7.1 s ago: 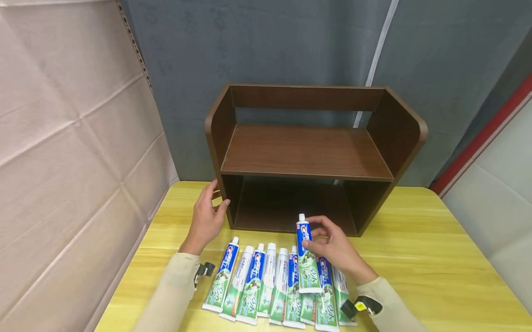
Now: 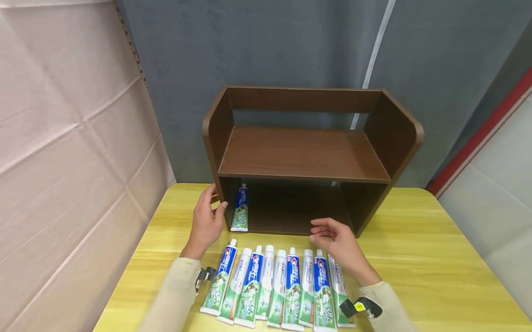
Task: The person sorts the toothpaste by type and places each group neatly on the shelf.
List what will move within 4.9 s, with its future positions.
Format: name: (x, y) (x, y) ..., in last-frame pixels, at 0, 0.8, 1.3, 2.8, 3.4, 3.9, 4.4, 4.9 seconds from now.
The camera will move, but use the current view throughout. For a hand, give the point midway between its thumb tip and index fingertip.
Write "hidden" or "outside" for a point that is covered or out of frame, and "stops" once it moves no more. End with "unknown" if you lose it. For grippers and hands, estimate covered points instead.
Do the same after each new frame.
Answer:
white and green toothpaste tube: (338, 289) (338, 289) (338, 289) (339, 290) (338, 279) (335, 274) (334, 271) (332, 268)
right hand: (311, 233) (331, 251) (333, 259) (335, 288) (334, 278) (331, 271) (331, 267) (330, 264)

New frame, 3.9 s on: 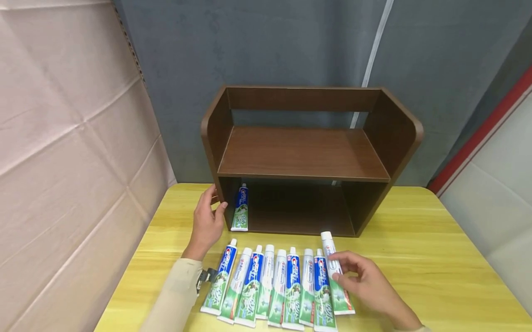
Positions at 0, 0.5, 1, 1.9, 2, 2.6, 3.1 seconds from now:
white and green toothpaste tube: (335, 273) (334, 270) (332, 268) (320, 251) (319, 248) (303, 225) (295, 203)
right hand: (331, 271) (331, 266) (330, 264) (318, 246) (316, 244) (301, 222) (293, 201)

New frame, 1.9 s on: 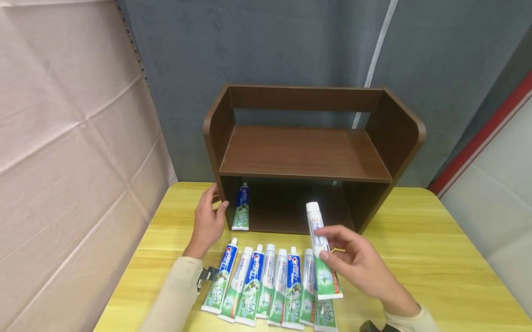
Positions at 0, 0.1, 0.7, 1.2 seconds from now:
white and green toothpaste tube: (322, 251) (320, 248) (304, 225) (296, 203)
right hand: (319, 246) (318, 244) (302, 222) (295, 200)

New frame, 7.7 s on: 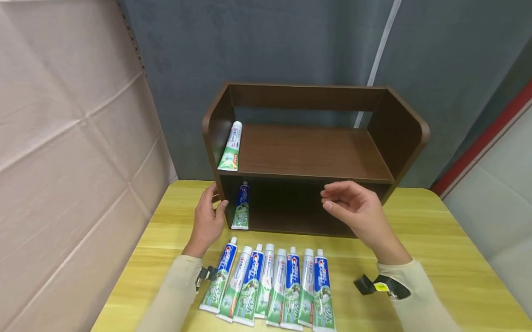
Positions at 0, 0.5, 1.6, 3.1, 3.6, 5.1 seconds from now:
blue and green Crest toothpaste tube: (322, 290) (322, 290) (322, 290) (323, 291) (326, 291) (319, 272)
right hand: (326, 198) (333, 216) (328, 249) (321, 276) (324, 276) (318, 274)

